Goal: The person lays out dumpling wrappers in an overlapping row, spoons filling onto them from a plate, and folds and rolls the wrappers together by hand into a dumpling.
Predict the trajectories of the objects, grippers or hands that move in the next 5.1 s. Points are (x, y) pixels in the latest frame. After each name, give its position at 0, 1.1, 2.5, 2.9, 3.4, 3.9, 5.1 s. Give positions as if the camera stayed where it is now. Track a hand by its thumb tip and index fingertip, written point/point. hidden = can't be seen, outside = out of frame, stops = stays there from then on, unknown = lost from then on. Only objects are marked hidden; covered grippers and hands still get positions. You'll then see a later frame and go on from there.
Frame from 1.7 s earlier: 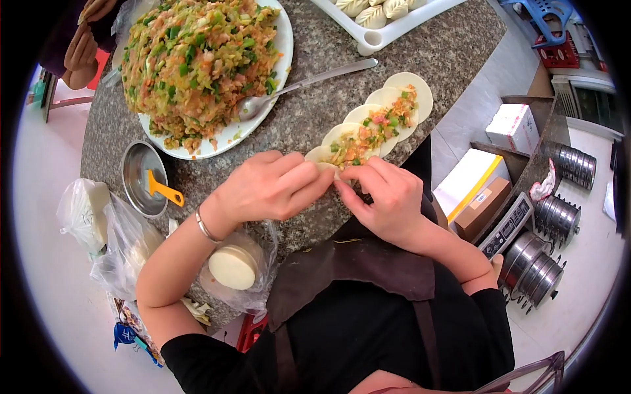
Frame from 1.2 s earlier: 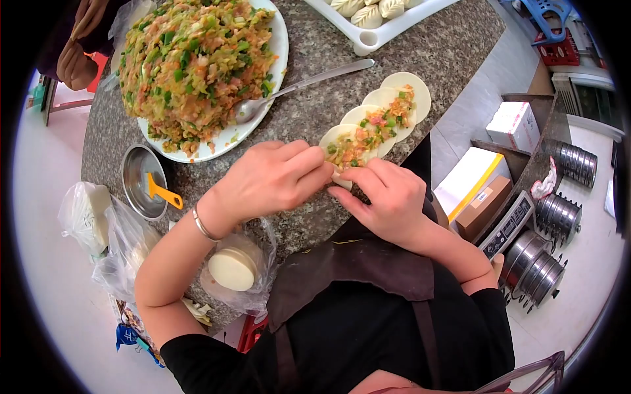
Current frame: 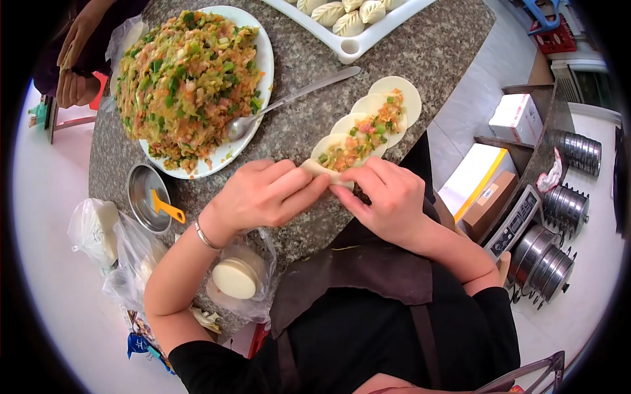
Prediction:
left hand: (300, 192)/(325, 176) (301, 189)/(320, 180) (310, 185)/(322, 175) (311, 184)/(326, 173) (316, 184)/(334, 171) (313, 184)/(333, 171) (307, 183)/(340, 168)

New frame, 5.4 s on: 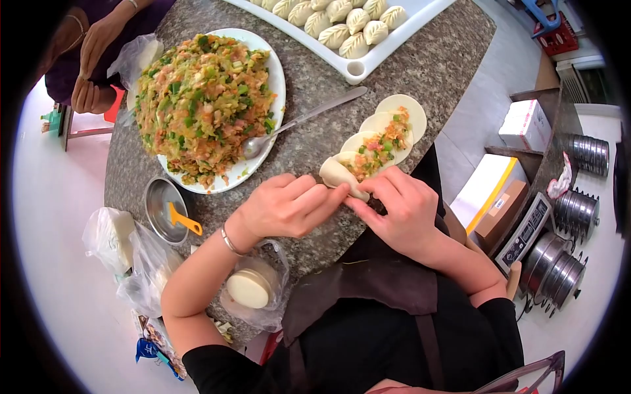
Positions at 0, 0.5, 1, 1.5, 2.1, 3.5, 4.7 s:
left hand: (316, 197)/(348, 184) (329, 194)/(347, 190) (320, 197)/(350, 182) (320, 194)/(354, 176) (328, 188)/(353, 179) (334, 190)/(355, 177) (338, 185)/(360, 173)
right hand: (352, 202)/(365, 191) (354, 195)/(367, 188) (357, 188)/(370, 188) (357, 200)/(370, 189) (361, 192)/(373, 187) (366, 190)/(381, 186) (372, 186)/(380, 177)

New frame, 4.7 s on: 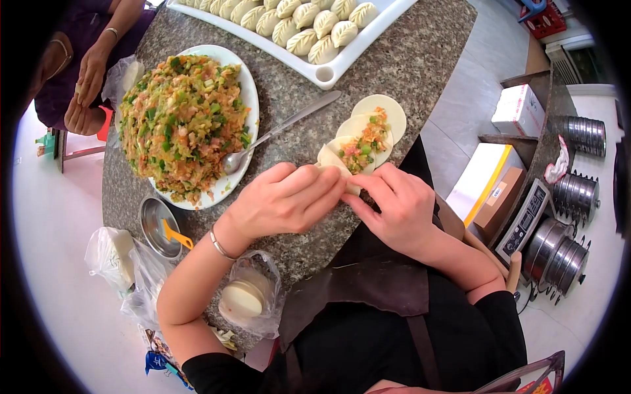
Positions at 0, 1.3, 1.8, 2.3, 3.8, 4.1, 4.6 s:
left hand: (317, 194)/(338, 180) (312, 192)/(325, 189) (312, 197)/(328, 187) (316, 194)/(330, 186) (327, 188)/(336, 177) stops
right hand: (351, 192)/(357, 184) (349, 192)/(362, 188) (351, 190)/(361, 184) (351, 190)/(362, 185) (351, 185)/(361, 174) (352, 185)/(363, 172) (358, 175)/(367, 174)

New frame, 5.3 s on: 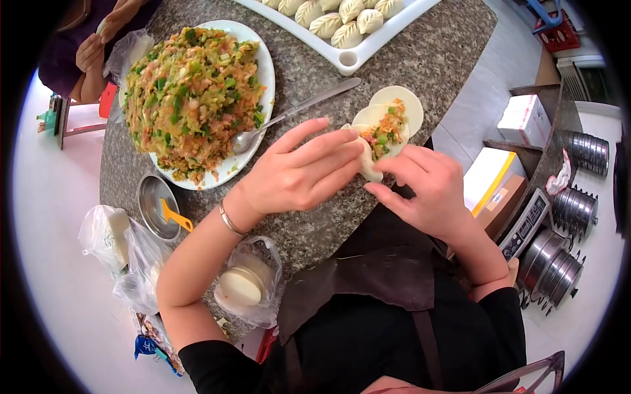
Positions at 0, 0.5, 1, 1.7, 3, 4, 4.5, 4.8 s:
left hand: (334, 174)/(347, 162) (342, 173)/(345, 166) (341, 171)/(346, 165) (342, 171)/(351, 164) (341, 170)/(355, 162) (336, 166)/(360, 158) (349, 169)/(363, 161) (358, 166)/(367, 156)
right hand: (372, 191)/(375, 170) (360, 231)/(386, 217) (358, 231)/(383, 215) (357, 237)/(384, 219) (356, 239)/(381, 221) (370, 164)/(385, 158) (379, 155)/(391, 153) (382, 154)/(393, 149)

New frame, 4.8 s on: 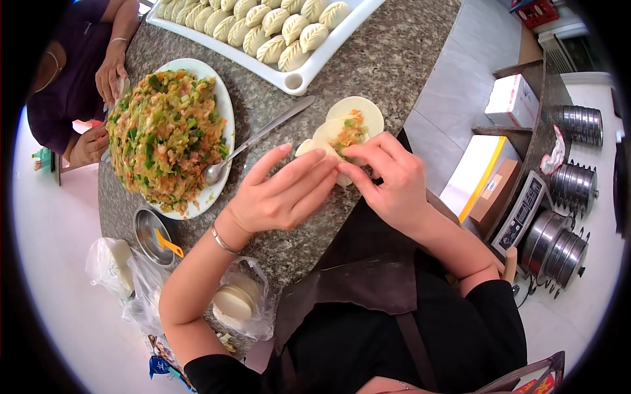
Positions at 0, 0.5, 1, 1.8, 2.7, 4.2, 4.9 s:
left hand: (318, 184)/(326, 173) (315, 181)/(329, 167) (318, 177)/(334, 164) (317, 177)/(332, 166) (313, 179)/(318, 175) (325, 174)/(338, 166) (326, 174)/(333, 166)
right hand: (341, 169)/(351, 162) (342, 178)/(354, 164) (343, 183)/(355, 164) (353, 172)/(355, 157) (346, 173)/(355, 154) stops

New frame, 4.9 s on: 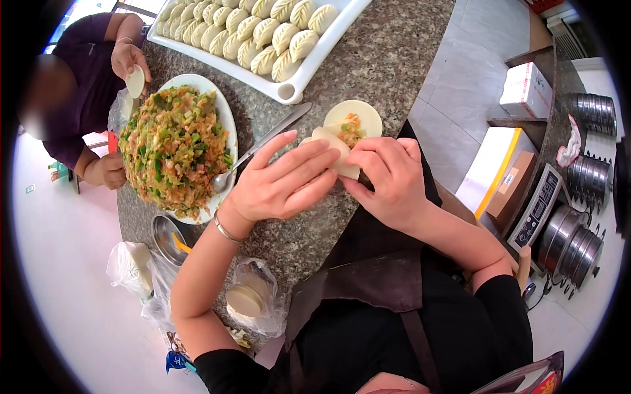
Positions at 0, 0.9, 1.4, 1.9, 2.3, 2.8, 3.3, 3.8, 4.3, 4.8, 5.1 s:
overlapping dumpling wrappers with filling: (341, 141) (341, 136) (344, 130) (348, 128) (344, 128) (346, 127) (346, 128) (347, 126) (350, 126) (346, 124) (346, 120)
left hand: (323, 180)/(328, 173) (323, 173)/(337, 161) (328, 164)/(343, 151) (334, 159)/(350, 145) (324, 164)/(332, 161) (321, 165)/(335, 158) (326, 163)/(332, 156) (325, 163)/(337, 156) (340, 153)/(344, 146) (333, 171)/(321, 158) (343, 163)/(341, 148)
right hand: (346, 176)/(351, 162) (350, 166)/(363, 153) (359, 157)/(369, 144) (359, 158)/(369, 136) (357, 153)/(367, 137) (358, 149)/(369, 137) (358, 147)/(370, 135) (360, 144)/(370, 133) (354, 162)/(361, 137) (360, 152)/(365, 129) (362, 146)/(369, 124)

